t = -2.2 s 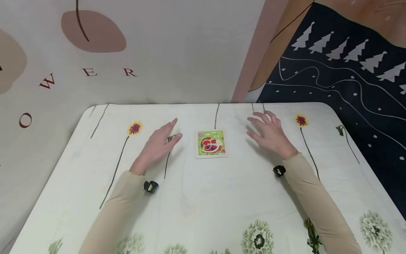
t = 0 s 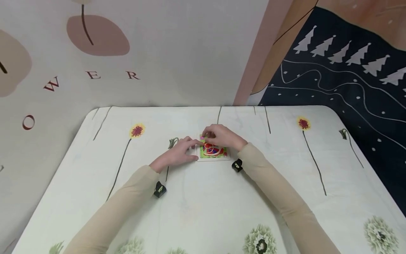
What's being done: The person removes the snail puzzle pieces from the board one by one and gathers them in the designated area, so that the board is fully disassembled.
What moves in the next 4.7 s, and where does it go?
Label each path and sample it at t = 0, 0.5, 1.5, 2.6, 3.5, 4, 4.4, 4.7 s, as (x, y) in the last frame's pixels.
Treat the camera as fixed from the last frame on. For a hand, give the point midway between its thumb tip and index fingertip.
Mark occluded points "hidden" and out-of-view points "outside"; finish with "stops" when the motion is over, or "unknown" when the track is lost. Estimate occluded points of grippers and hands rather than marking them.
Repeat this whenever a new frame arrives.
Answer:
green puzzle piece with pink flower: (204, 139) (204, 139) (204, 137) (205, 135) (214, 133) (222, 132) (228, 132) (232, 133)
right hand: (198, 139) (196, 137) (199, 137) (199, 132) (209, 129) (218, 129) (222, 129) (227, 128)

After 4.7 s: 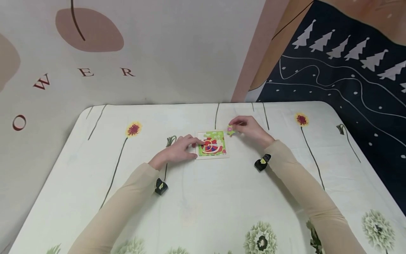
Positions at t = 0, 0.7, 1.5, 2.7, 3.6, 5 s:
green puzzle piece with pink flower: (231, 131) (239, 129) (239, 129) (240, 129) (239, 131) hidden
left hand: (194, 151) (194, 151) (194, 151) (195, 151) (203, 148) (201, 150)
right hand: (225, 126) (233, 125) (234, 124) (235, 124) (228, 125) (203, 131)

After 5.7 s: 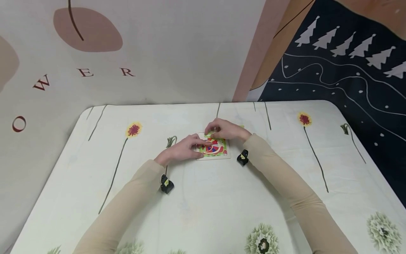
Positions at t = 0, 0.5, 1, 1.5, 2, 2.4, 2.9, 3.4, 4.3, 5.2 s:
green puzzle edge piece with white marks: (211, 135) (212, 135) (212, 135) (212, 135) (212, 134) (212, 134) (212, 133) (219, 130) (240, 130) (251, 128)
right hand: (203, 136) (204, 135) (205, 135) (206, 135) (206, 134) (207, 132) (208, 130) (215, 126) (236, 126) (247, 123)

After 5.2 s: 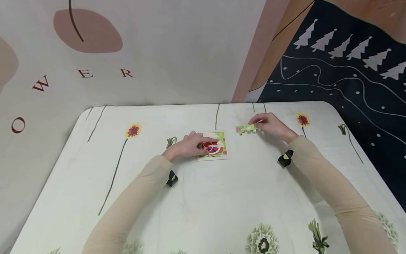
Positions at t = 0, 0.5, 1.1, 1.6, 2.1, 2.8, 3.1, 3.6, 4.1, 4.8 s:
right hand: (246, 124) (247, 125) (247, 124) (246, 121) (238, 123) (219, 131) stops

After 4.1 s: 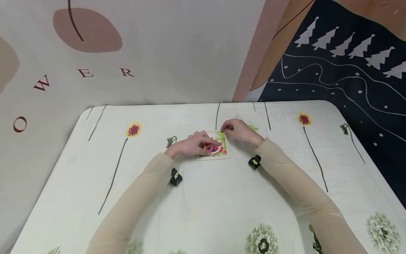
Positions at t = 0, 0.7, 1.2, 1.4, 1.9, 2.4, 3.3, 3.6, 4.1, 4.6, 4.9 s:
light green puzzle corner piece: (221, 135) (220, 134) (220, 134) (222, 133) (230, 131) (240, 133) (255, 130) (259, 127) (264, 128) stops
right hand: (218, 131) (218, 131) (216, 130) (219, 128) (227, 126) (237, 128) (252, 124) (257, 121) (261, 123) stops

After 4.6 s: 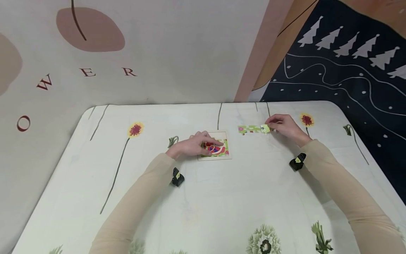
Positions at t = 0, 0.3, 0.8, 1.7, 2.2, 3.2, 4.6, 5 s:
right hand: (262, 123) (261, 124) (261, 125) (253, 128) (236, 129) (221, 138) stops

